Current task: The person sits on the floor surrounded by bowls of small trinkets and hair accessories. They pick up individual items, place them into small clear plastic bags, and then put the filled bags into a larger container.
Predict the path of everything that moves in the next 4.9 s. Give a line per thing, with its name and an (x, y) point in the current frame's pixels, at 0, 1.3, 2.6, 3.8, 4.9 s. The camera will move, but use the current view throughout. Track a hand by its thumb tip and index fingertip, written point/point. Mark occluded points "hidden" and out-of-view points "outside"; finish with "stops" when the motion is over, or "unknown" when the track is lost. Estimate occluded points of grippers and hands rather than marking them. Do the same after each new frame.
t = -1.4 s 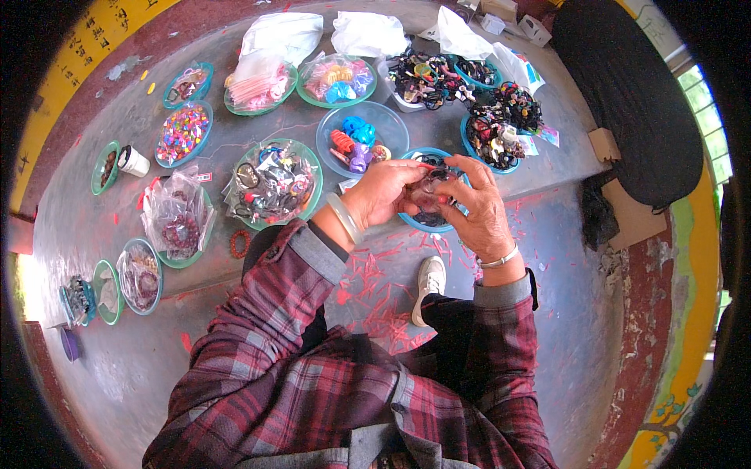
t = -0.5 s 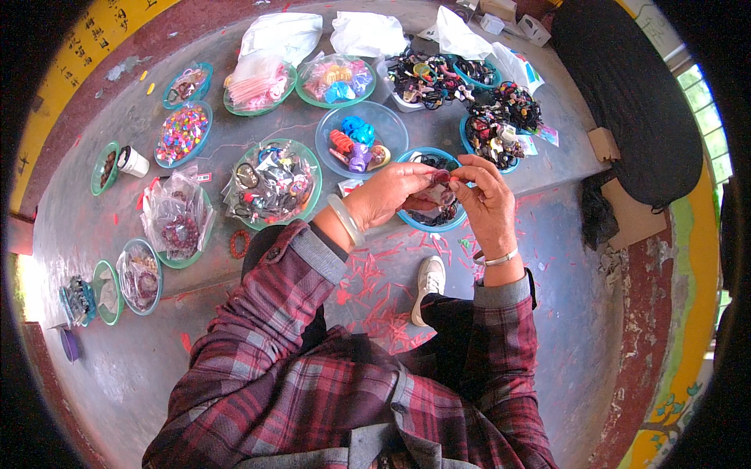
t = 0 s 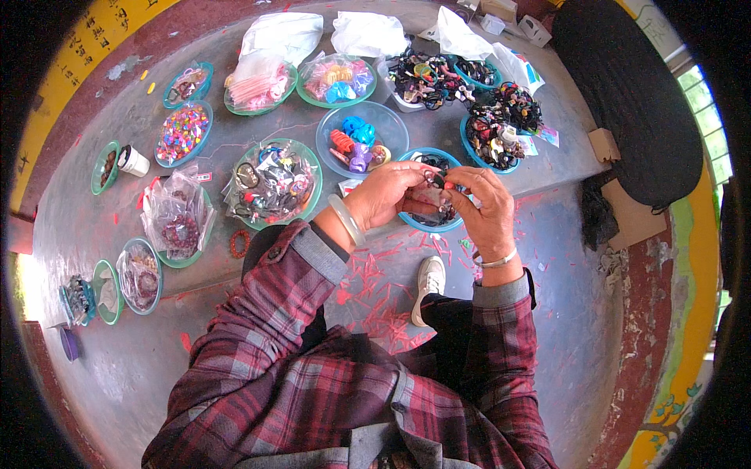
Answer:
small clear plastic bag with pink-charm hair tie: (427, 197) (428, 199) (425, 196) (425, 195) (435, 181)
left hand: (425, 171)/(440, 174) (435, 173)/(445, 186) (423, 158)/(438, 168) (418, 155)/(433, 167) (435, 176)/(440, 181)

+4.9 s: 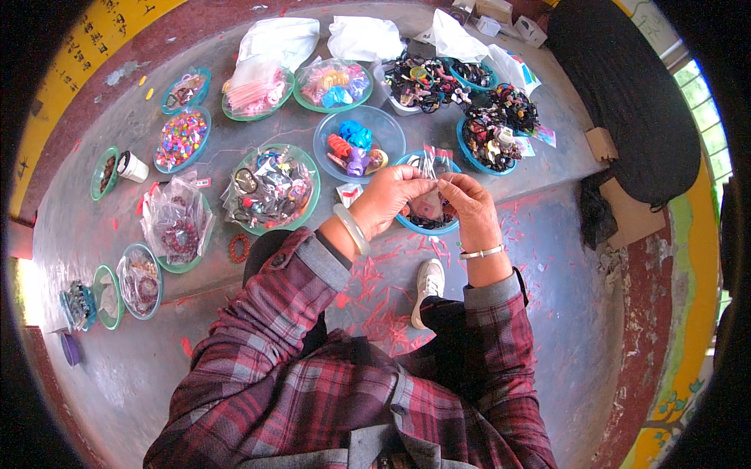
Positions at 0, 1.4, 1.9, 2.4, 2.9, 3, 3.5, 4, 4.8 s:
small clear plastic bag with pink-charm hair tie: (432, 184) (441, 172) (442, 176) (440, 177) (436, 182) (435, 184) (433, 190) stops

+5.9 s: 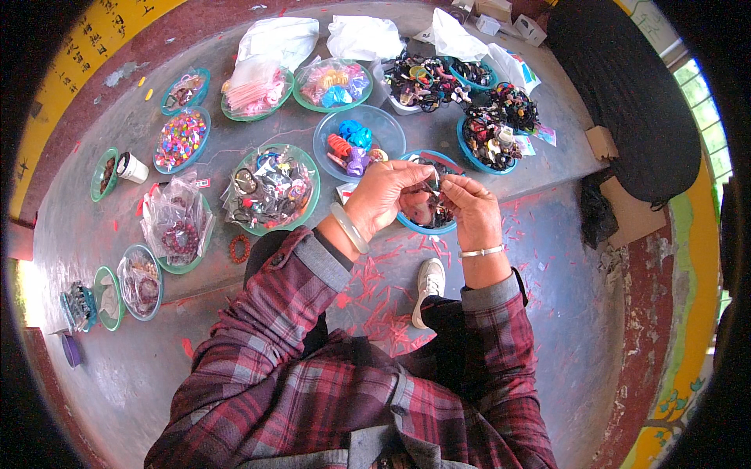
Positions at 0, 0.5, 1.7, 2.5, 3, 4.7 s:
left hand: (422, 169)/(430, 172) (422, 170)/(428, 172) (420, 164)/(430, 162) (422, 166)/(432, 165) (434, 179)/(439, 172) (435, 194)/(441, 185)
right hand: (447, 184)/(444, 179) (451, 183)/(446, 179) (453, 182)/(447, 180) (459, 178)/(459, 167) (447, 182)/(447, 175) (444, 193)/(447, 191)

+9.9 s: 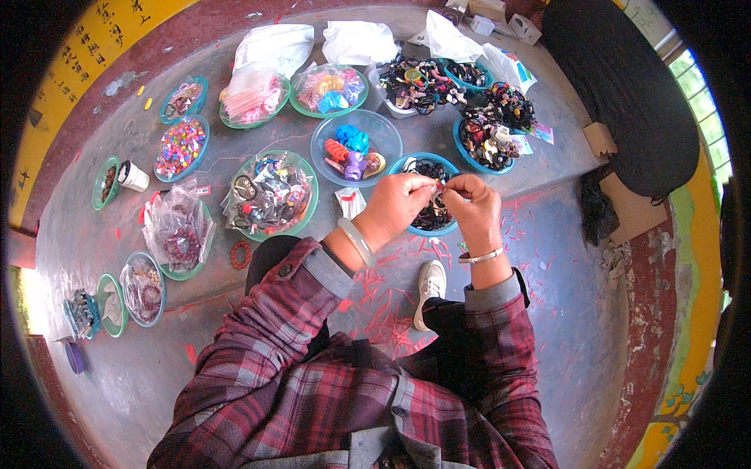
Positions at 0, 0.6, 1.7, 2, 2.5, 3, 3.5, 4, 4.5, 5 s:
small clear plastic bag with pink-charm hair tie: (432, 197) (431, 200) (414, 194) (401, 187) (404, 193) (408, 195) (413, 197) (413, 197) (414, 196) (427, 202)
red adhesive backing strip: (441, 184) hidden (454, 185) (481, 185) (505, 228) hidden hidden hidden hidden hidden
left hand: (433, 190)/(435, 187) (432, 192)/(438, 185) (417, 173)/(427, 178) (407, 165)/(416, 169) (406, 166)/(413, 170) (411, 170)/(419, 174) stops
right hand: (447, 194)/(446, 189) (442, 191)/(445, 189) (476, 185)/(471, 182) (498, 183)/(495, 182) (510, 219)/(510, 218) (515, 227)/(516, 221) (541, 226)/(539, 226) (552, 219)/(543, 212) (539, 216)/(533, 212) (447, 196)/(447, 191)

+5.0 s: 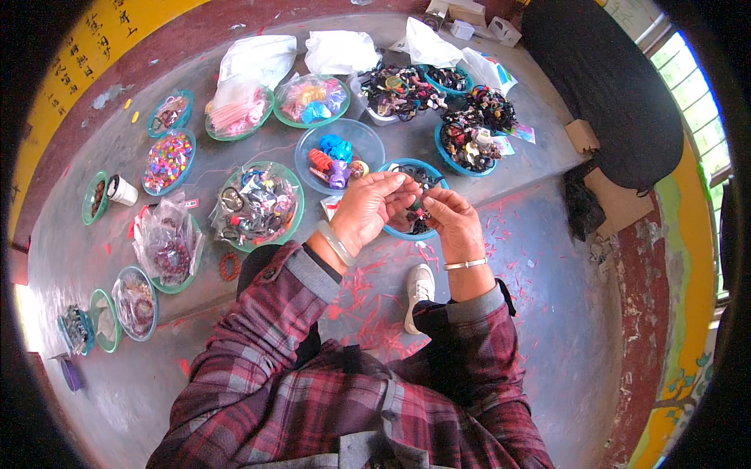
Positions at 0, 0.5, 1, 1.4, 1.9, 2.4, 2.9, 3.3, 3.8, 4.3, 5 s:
small clear plastic bag with pink-charm hair tie: (410, 206) (414, 212) (415, 218) (414, 221) (413, 223) (413, 221) (413, 221) (413, 214) (414, 215) (414, 218) (417, 221)
left hand: (395, 176)/(405, 178) (408, 181)/(418, 179) (412, 194)/(422, 195) (410, 194)/(420, 195) (407, 190)/(419, 189) (406, 184)/(420, 188) (407, 190)/(416, 195) (412, 191)/(418, 195) (415, 191)/(422, 194) (410, 187)/(423, 193) (418, 205)/(419, 203)

